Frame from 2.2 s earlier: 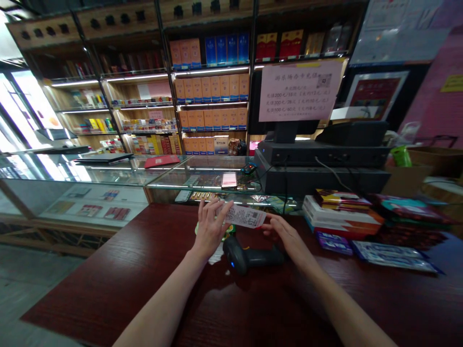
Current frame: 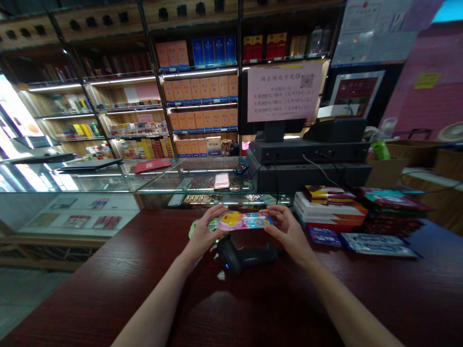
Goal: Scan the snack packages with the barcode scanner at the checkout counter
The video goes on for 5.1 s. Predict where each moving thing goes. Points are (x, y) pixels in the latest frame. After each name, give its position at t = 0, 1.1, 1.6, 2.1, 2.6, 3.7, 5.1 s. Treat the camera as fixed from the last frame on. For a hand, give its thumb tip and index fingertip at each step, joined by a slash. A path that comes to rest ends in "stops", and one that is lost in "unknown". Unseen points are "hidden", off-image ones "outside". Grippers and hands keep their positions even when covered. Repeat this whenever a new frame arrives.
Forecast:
pink and blue candy package with yellow character: (245, 221) (247, 226) (252, 225) (303, 233) (350, 250) (377, 269) (377, 271)
left hand: (229, 230)/(223, 205) (233, 239)/(230, 213) (238, 236)/(237, 211) (280, 243)/(282, 219) (329, 262)/(329, 233) (372, 284)/(351, 248) (321, 252)/(324, 240)
right hand: (264, 224)/(269, 210) (268, 241)/(264, 211) (275, 238)/(274, 210) (317, 247)/(314, 217) (371, 268)/(363, 233) (422, 293)/(391, 253) (367, 255)/(354, 240)

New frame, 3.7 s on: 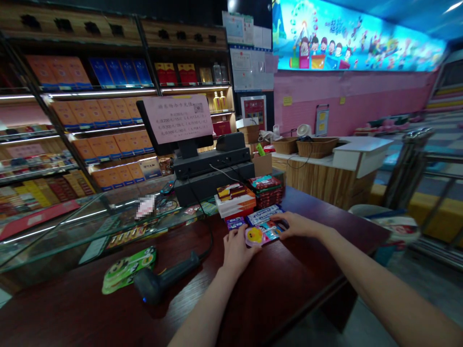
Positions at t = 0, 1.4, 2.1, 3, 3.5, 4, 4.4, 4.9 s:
green panda candy package: (130, 267) (130, 267) (130, 267) (142, 264) (138, 266) (139, 266) (142, 254) (156, 244)
left hand: (258, 247)/(248, 227) (224, 241)/(225, 231) (169, 241)/(173, 238) (119, 266)/(123, 259) (123, 282)/(116, 256) (120, 286)/(111, 254) (123, 277)/(114, 247) (135, 266)/(127, 236)
right hand: (282, 238)/(270, 219) (253, 228)/(248, 220) (203, 240)/(198, 233) (157, 258)/(151, 252) (148, 269)/(139, 250) (147, 270)/(139, 249) (150, 260)/(138, 239) (168, 251)/(159, 229)

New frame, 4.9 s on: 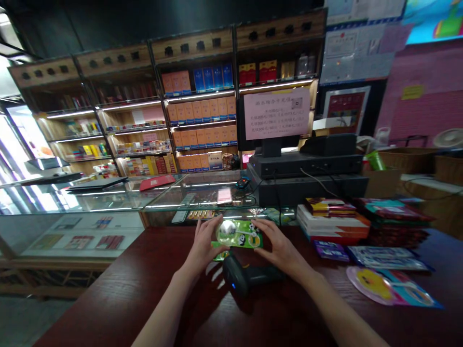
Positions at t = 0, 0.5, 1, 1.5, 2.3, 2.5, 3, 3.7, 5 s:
green panda candy package: (239, 233) (237, 231) (239, 231) (240, 236) (240, 234) (238, 233) (214, 226) (209, 225) (207, 224)
black handheld barcode scanner: (249, 276) (249, 276) (249, 276) (249, 276) (249, 276) (249, 276) (248, 275) (247, 262) (250, 263)
left hand: (225, 248)/(222, 218) (223, 234)/(212, 217) (222, 237)/(221, 216) (223, 238)/(222, 218) (225, 245)/(224, 220) (222, 242)/(222, 220) (202, 238)/(202, 217) (196, 236)/(196, 217) (194, 236)/(194, 217)
right hand: (258, 248)/(252, 222) (255, 241)/(258, 223) (257, 231)/(258, 233) (257, 230)/(256, 238) (255, 234)/(252, 231) (255, 234)/(252, 228) (269, 296)/(248, 256) (261, 275)/(247, 254) (264, 276)/(251, 257)

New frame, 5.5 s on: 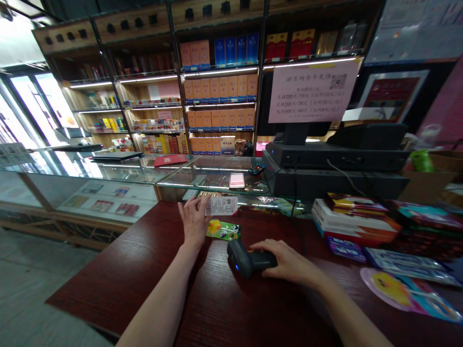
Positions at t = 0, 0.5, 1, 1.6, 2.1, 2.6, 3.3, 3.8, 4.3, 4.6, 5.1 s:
green panda candy package: (220, 204) (224, 206) (243, 215) (249, 222) (250, 212) (251, 217) (251, 224) (286, 232) (355, 252) (386, 267) (416, 286)
left hand: (206, 214)/(207, 196) (209, 214)/(210, 196) (226, 218)/(230, 201) (233, 219)/(238, 206) (232, 218)/(227, 197) (231, 217)/(222, 197) (234, 231)/(231, 201) (262, 239)/(264, 212) (326, 261)/(330, 228) (359, 276)/(358, 241) (391, 295)/(383, 258)
right hand: (266, 274)/(251, 251) (259, 260)/(252, 243) (271, 220)/(264, 219) (270, 221)/(264, 223) (270, 221)/(274, 215) (266, 234)/(272, 214) (271, 243)/(272, 216) (313, 254)/(310, 220) (390, 276)/(380, 236) (424, 293)/(404, 247) outside/(425, 261)

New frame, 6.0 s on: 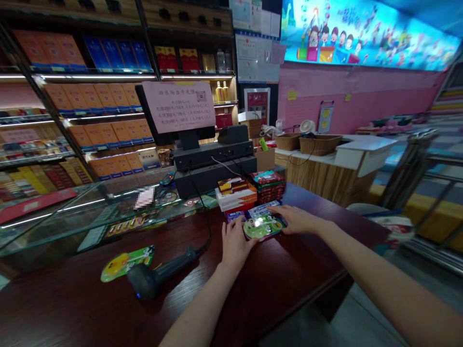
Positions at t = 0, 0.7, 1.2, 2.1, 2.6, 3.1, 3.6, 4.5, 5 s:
green candy package with yellow character: (128, 263) (128, 263) (128, 263) (128, 263) (128, 263) (120, 267) (126, 255) (144, 241) (135, 241)
left hand: (255, 239)/(246, 218) (256, 240)/(246, 217) (235, 236)/(228, 215) (135, 248)/(132, 232) (122, 269)/(121, 250) (119, 277)/(118, 253) (126, 264)/(119, 244) (135, 255)/(129, 234) (121, 249)/(119, 240)
right hand: (285, 229)/(267, 208) (285, 230)/(267, 208) (271, 229)/(254, 209) (182, 241)/(171, 229) (154, 256)/(143, 243) (143, 267)/(132, 252) (152, 259)/(139, 243) (167, 248)/(157, 226) (156, 240)/(160, 230)

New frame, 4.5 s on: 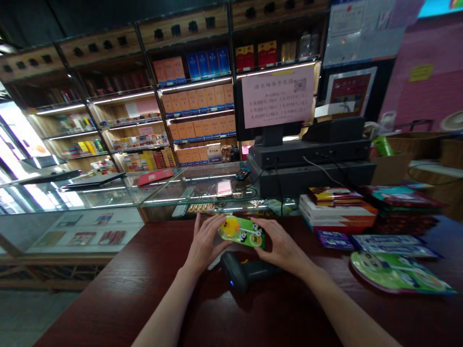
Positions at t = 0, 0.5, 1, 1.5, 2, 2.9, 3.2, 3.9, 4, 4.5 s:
green candy package with yellow character: (242, 231) (234, 229) (239, 230) (241, 231) (226, 221) (210, 218) stops
black handheld barcode scanner: (247, 271) (247, 271) (247, 271) (247, 271) (247, 271) (246, 271) (244, 270) (248, 249) (249, 248) (249, 252)
left hand: (229, 240)/(227, 219) (221, 231)/(220, 223) (223, 232)/(223, 219) (225, 235)/(226, 221) (215, 231)/(211, 215) (201, 230)/(196, 212) stops
right hand: (259, 246)/(250, 220) (252, 234)/(249, 223) (255, 226)/(251, 222) (258, 223)/(252, 224) (260, 227)/(257, 220) (262, 289)/(239, 249) (258, 286)/(237, 247) (255, 264)/(244, 230) (257, 263)/(245, 228) (257, 266)/(243, 233)

